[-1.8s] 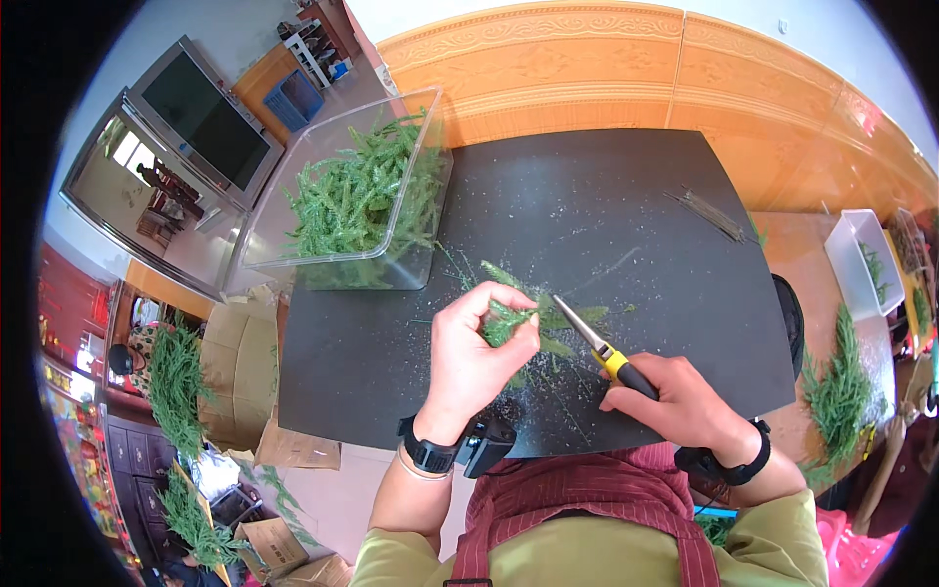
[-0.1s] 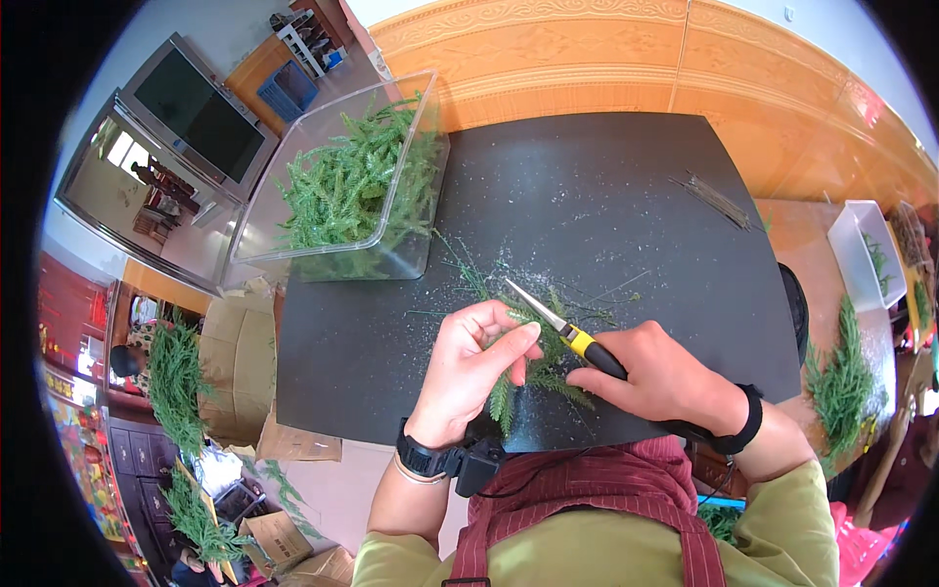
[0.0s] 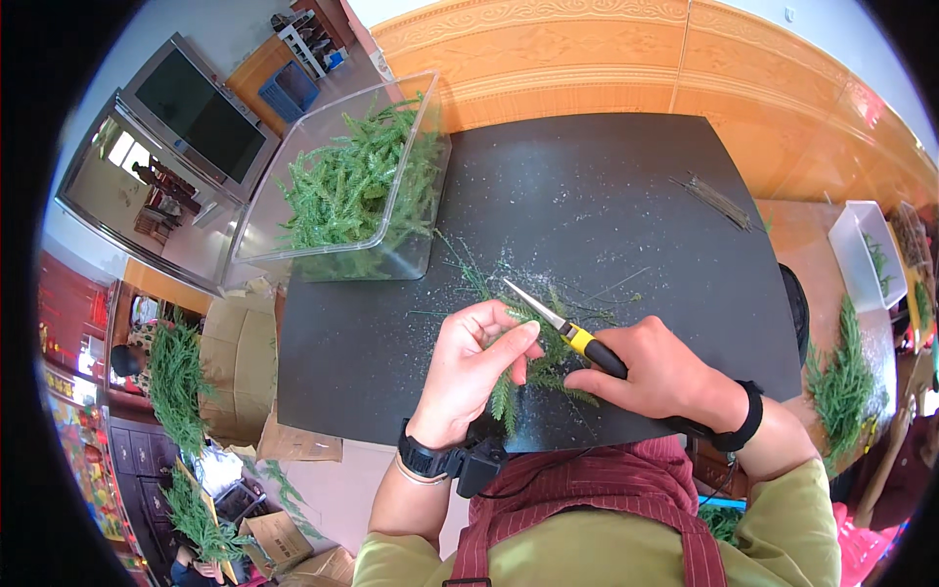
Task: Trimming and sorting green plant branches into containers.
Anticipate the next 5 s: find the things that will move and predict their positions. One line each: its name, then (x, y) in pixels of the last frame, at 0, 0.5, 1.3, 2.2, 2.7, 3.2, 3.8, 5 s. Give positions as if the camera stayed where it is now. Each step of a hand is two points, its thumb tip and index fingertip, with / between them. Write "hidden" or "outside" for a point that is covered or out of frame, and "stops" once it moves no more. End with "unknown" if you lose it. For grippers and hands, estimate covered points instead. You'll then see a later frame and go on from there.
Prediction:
yellow and black pliers: (577, 338) (630, 270) (708, 219) stops
small green sprig: (532, 358) (526, 343) (540, 337) (564, 323) (376, 261) (362, 153) hidden hidden
right hand: (575, 381)/(601, 368) (630, 316)/(648, 307) (629, 363)/(623, 299) (586, 360)/(560, 289) (641, 393)/(632, 278) (736, 406)/(733, 370) (712, 400)/(709, 402) (822, 558)/(818, 557)

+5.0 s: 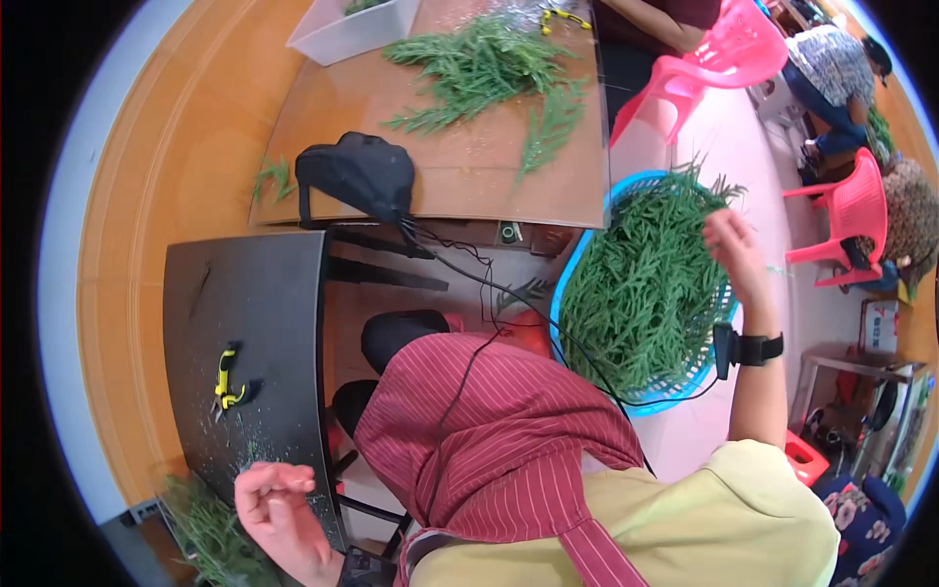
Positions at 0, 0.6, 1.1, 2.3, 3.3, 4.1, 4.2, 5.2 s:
left hand: (276, 492)/(270, 467) (406, 338)/(400, 325) (401, 327)/(395, 320) (333, 407)/(339, 394) (345, 240)/(323, 212) (354, 242)/(314, 239) (364, 236)/(310, 233) (375, 221)/(330, 229)
right hand: (710, 224)/(704, 231) (637, 300)/(637, 308) (551, 261)/(554, 250) (497, 221)/(505, 213) (527, 257)/(523, 257) (484, 240)/(481, 245) (499, 237)/(496, 242) (507, 244)/(500, 248)

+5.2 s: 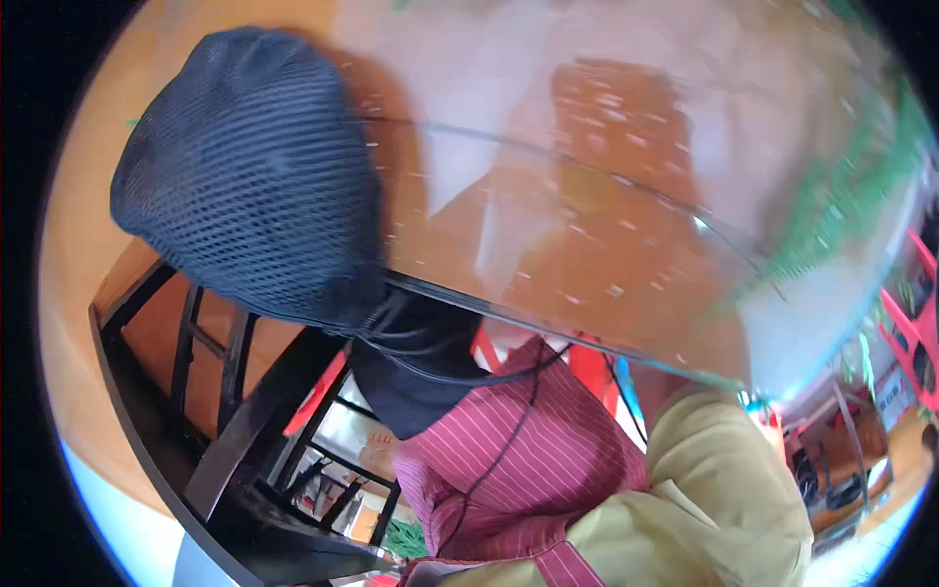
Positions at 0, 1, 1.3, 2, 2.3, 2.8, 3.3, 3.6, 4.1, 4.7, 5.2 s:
large bunch of green branches: hidden hidden (810, 249) (811, 262) (809, 278) (819, 358) (831, 473) (856, 524) hidden hidden outside
left hand: (290, 573)/(232, 549) outside outside outside unknown
right hand: (555, 227)/(540, 226) (772, 338)/(759, 336) (728, 272)/(746, 272) (692, 257)/(714, 261) (717, 301)/(737, 290) (786, 417)/(797, 396) (821, 544)/(835, 521) outside/(839, 570) unknown

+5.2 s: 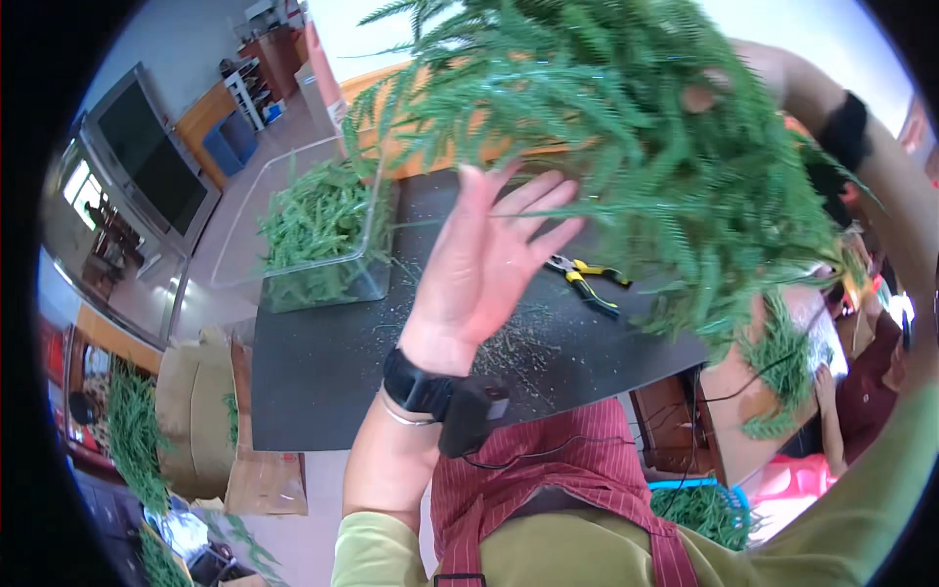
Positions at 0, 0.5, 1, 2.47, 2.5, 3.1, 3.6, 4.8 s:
large bunch of green branches: (646, 132) (557, 223) (599, 236) (605, 224) (599, 228) (638, 228) stops
forked green sprig: hidden hidden hidden hidden hidden (699, 219) (705, 250) (696, 147)
left hand: (454, 165)/(534, 164) (453, 218)/(451, 220) (456, 204)/(460, 196) (527, 67)/(499, 68) (541, 79)/(503, 74) (674, 302)/(715, 251) (659, 285)/(688, 264) (677, 193)/(690, 149)
right hand: (719, 111)/(667, 95) (537, 181)/(528, 186) (684, 175)/(665, 161) (631, 155)/(622, 141) (619, 161)/(610, 149) (726, 235)/(706, 189) (804, 295)/(796, 284) (707, 354)/(692, 328)

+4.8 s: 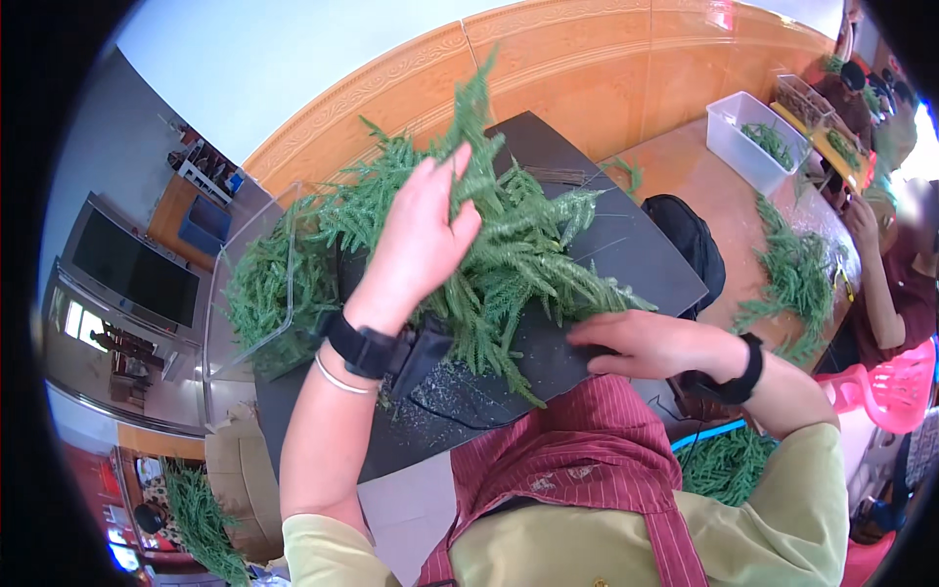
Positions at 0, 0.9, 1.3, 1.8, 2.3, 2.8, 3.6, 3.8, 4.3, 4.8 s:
yellow and black pliers: hidden hidden (549, 286) (641, 305) (592, 311) stops
large bunch of green branches: (484, 249) (447, 238) (432, 256) stops
forked green sprig: (471, 139) (487, 149) (510, 170) (530, 188) (512, 184) (542, 208) (324, 392) (313, 392) (312, 387) (306, 381)
left hand: (470, 207)/(465, 146) (526, 263)/(475, 165) (512, 267)/(497, 186) (518, 267)/(508, 196) (502, 227)/(469, 166) (531, 263)/(516, 186) (324, 392)/(289, 358) (307, 398)/(292, 363) (298, 393)/(302, 370) (302, 386)/(299, 376)
right hand: (599, 367)/(580, 338) (551, 262)/(544, 242) (576, 321)/(575, 299) (685, 335)/(688, 317) (613, 275)/(608, 255) (627, 285)/(608, 267) (341, 395)/(325, 371) (326, 390)/(310, 367) (322, 377)/(301, 350) (323, 380)/(294, 343)

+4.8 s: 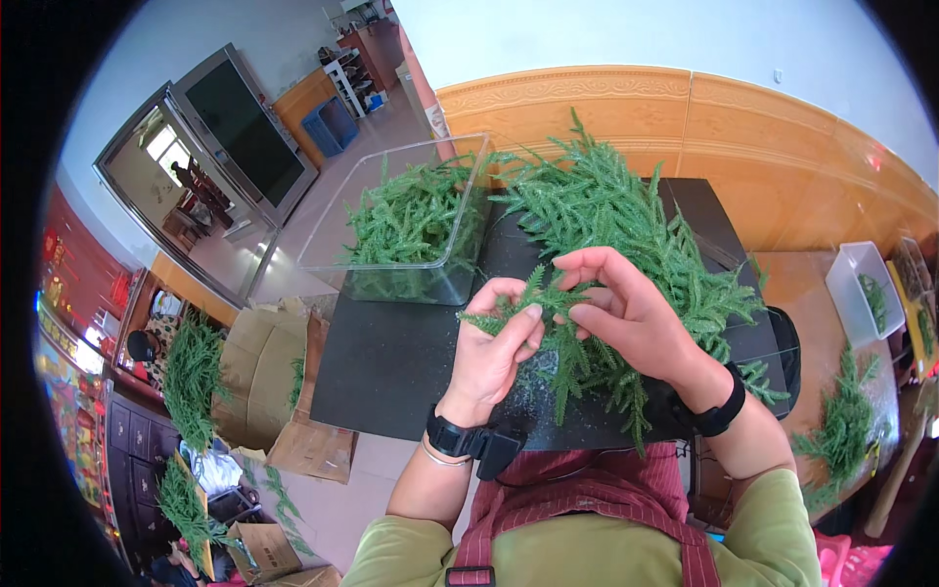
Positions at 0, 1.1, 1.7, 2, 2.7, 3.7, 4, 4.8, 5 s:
forked green sprig: (549, 305) (555, 309) (556, 316) (562, 322) (567, 310) (338, 200) (322, 213) hidden hidden
left hand: (536, 308)/(535, 297) (537, 298)/(539, 288) (541, 302)/(545, 291) (548, 310)/(545, 301) (541, 314)/(536, 301) (314, 221)/(306, 215) (291, 212)/(289, 208) (611, 329)/(625, 293) (588, 322)/(594, 286)
right hand: (577, 314)/(563, 265) (582, 314)/(571, 277) (566, 353)/(561, 289) (574, 352)/(566, 292) (581, 347)/(590, 243) (634, 369)/(621, 285) (699, 380)/(690, 304) (703, 300)/(698, 289) (717, 319)/(705, 297)

